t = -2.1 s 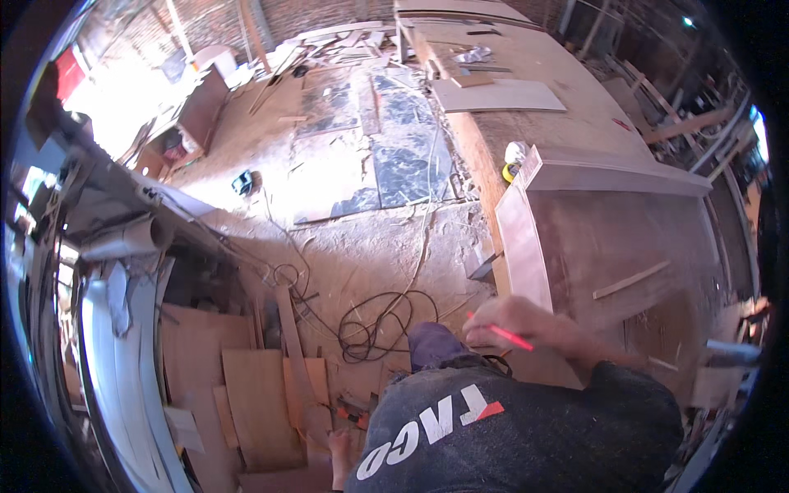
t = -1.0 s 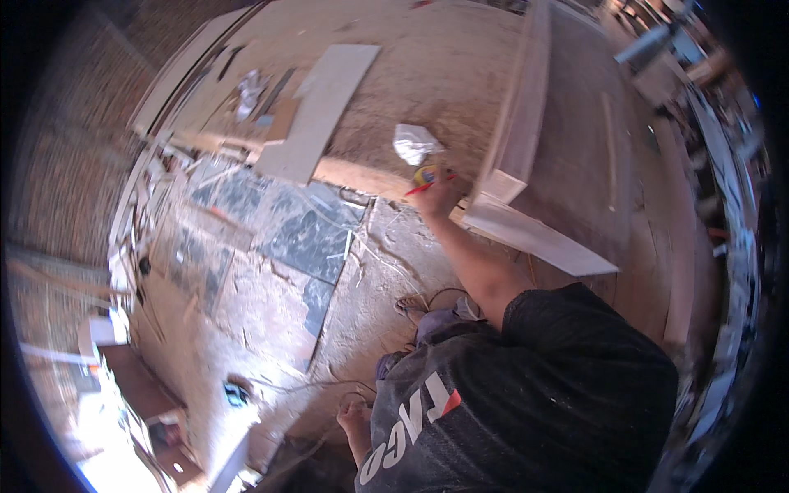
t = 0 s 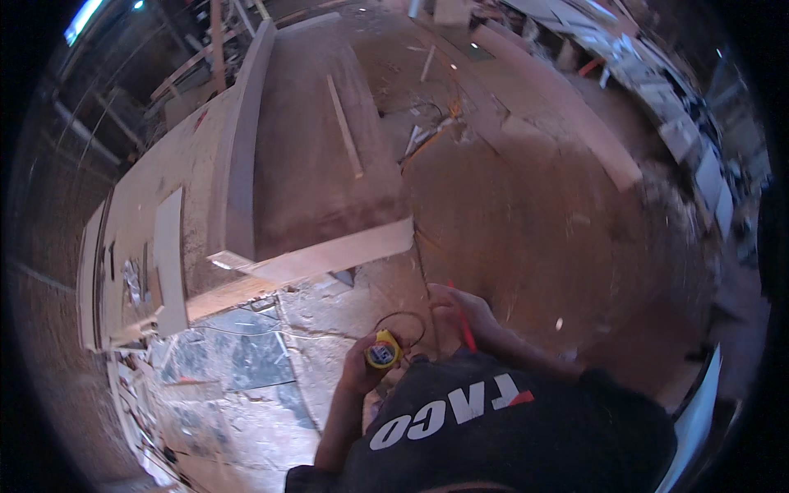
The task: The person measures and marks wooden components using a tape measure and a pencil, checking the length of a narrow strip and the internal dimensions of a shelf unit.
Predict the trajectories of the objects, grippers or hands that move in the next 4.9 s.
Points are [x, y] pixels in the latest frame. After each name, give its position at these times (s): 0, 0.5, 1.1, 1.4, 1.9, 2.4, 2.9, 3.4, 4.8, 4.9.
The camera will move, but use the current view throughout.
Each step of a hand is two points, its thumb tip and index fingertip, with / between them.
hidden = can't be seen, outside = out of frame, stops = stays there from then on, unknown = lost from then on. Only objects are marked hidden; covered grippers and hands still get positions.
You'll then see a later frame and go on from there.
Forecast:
red pencil: [462, 320] [576, 196] [503, 120] [422, 60] [368, 49] [336, 59] [336, 60] [346, 65] stops
yellow tape measure: [382, 352] [489, 196] [426, 108] [378, 95] [360, 68] [345, 102] [341, 106] stops
left hand: [370, 331]/[396, 336] [484, 179]/[497, 188] [421, 95]/[433, 104] [384, 88]/[379, 93] [366, 66]/[340, 69] [340, 98]/[343, 108] [338, 105]/[344, 117] [338, 109]/[342, 117] stops
right hand: [435, 315]/[433, 286] [556, 181]/[550, 183] [470, 116]/[468, 114] [394, 68]/[385, 65] [364, 67]/[350, 66] [331, 75]/[330, 72] [330, 75]/[328, 71] [342, 77]/[335, 78] stops

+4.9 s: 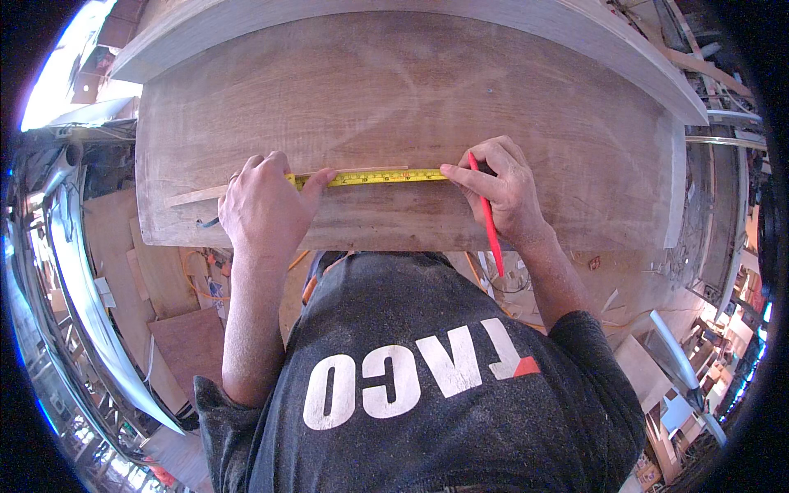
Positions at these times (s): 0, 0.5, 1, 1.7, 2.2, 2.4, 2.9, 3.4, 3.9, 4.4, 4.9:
red pencil: [486, 212] [489, 212] [512, 199] [474, 140] [472, 142] [472, 141] [474, 143] [502, 179] [454, 206] [458, 210] [390, 234]
yellow tape measure: [290, 184] [291, 183] [295, 182] [297, 181] [298, 181] [297, 181] [298, 180] [297, 182] [296, 184] [176, 200] [192, 217]
left hand: [327, 175]/[281, 181] [329, 173]/[281, 183] [328, 175]/[284, 176] [329, 174]/[284, 175] [330, 173]/[285, 174] [328, 174]/[285, 174] [330, 173]/[286, 173] [327, 175]/[283, 178] [323, 178]/[287, 174] [204, 190]/[184, 189] [220, 206]/[198, 203]
right hand: [462, 186]/[447, 170] [464, 185]/[449, 171] [457, 172]/[444, 149] [418, 169]/[420, 163] [417, 168]/[420, 160] [417, 169]/[419, 161] [416, 167]/[419, 161] [453, 160]/[450, 140] [429, 188]/[424, 175] [431, 187]/[428, 177] [375, 221]/[358, 201]

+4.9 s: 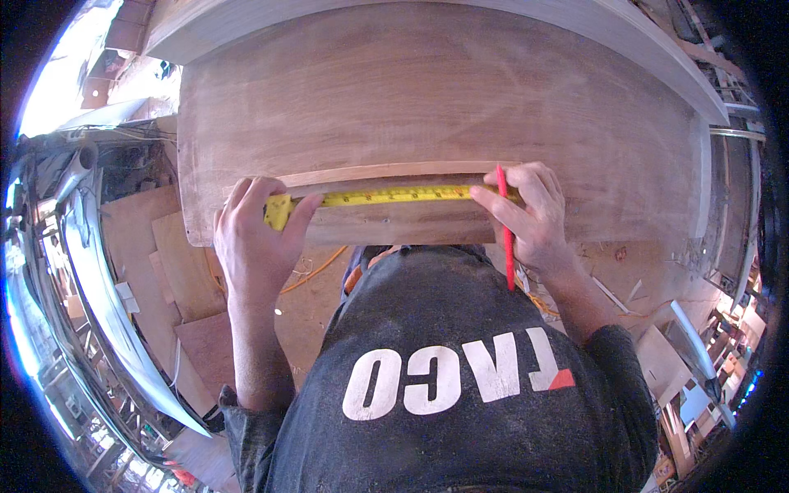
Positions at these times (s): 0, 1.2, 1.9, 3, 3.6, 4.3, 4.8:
red pencil: [507, 226] [460, 204] [461, 203] [481, 149] [527, 171] [553, 218] [551, 218]
yellow tape measure: [277, 211] [325, 187] [330, 182] [334, 180] [332, 182] [319, 186] [315, 188]
left hand: [311, 198]/[280, 195] [355, 176]/[315, 174] [356, 176]/[318, 173] [360, 176]/[322, 167] [357, 175]/[317, 171] [355, 179]/[311, 180] [343, 180]/[309, 185]
right hand: [489, 213]/[476, 194] [442, 194]/[429, 175] [441, 190]/[431, 169] [426, 167]/[431, 161] [466, 160]/[468, 140] [531, 190]/[539, 177] [529, 189]/[535, 178]

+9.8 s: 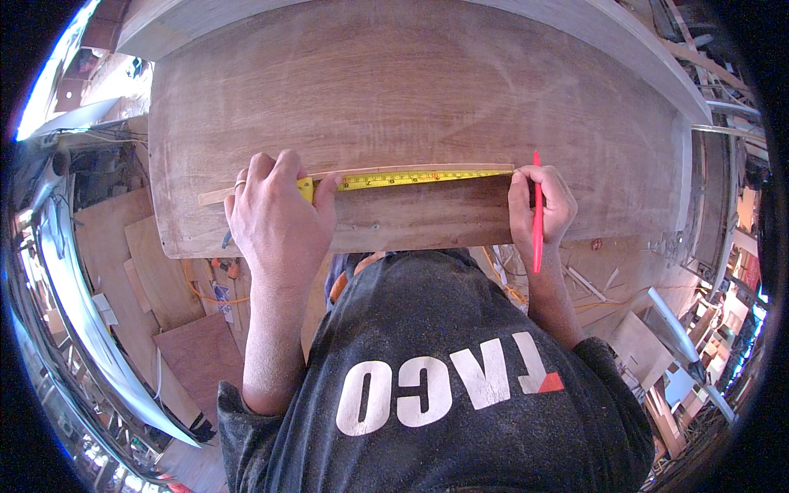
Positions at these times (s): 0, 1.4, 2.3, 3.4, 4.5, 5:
red pencil: [538, 210] [537, 208] [531, 231] [171, 274] [173, 300] [238, 327]
yellow tape measure: [304, 190] [306, 187] [313, 217] [196, 324] [142, 271] [190, 266]
left hand: [326, 181]/[296, 180] [327, 179]/[296, 178] [350, 208]/[308, 197] [186, 309]/[194, 312] [140, 260]/[144, 263] [194, 256]/[199, 257]
right hand: [518, 175]/[522, 174] [518, 175]/[520, 174] [500, 194]/[507, 193] [161, 253]/[152, 248] [166, 279]/[167, 276] [222, 314]/[238, 300]

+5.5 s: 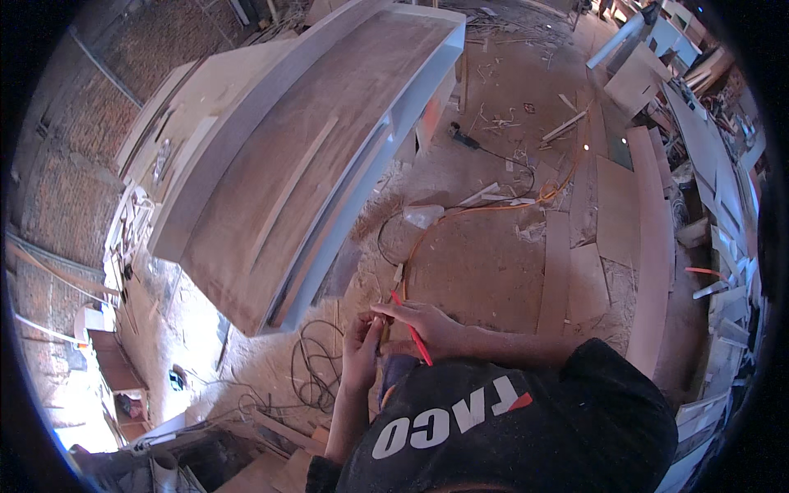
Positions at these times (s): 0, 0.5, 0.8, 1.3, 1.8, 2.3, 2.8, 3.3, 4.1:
red pencil: [413, 330] [470, 216] [513, 165] [491, 93] [453, 66] [451, 65] [452, 63] [451, 62] [470, 60]
yellow tape measure: [380, 323] [382, 212] [339, 71] outside outside outside outside [437, 7] [450, 17]
left hand: [377, 322]/[380, 318] [399, 221]/[382, 195] [361, 70]/[353, 55] outside outside outside outside [451, 3]/[445, 4] [452, 11]/[447, 10]
right hand: [387, 353]/[374, 303] [437, 227]/[432, 209] [498, 158]/[497, 156] [479, 87]/[480, 86] [449, 61]/[448, 60] [446, 60]/[448, 59] [446, 56]/[447, 56] [447, 56]/[448, 56] [466, 52]/[468, 50]

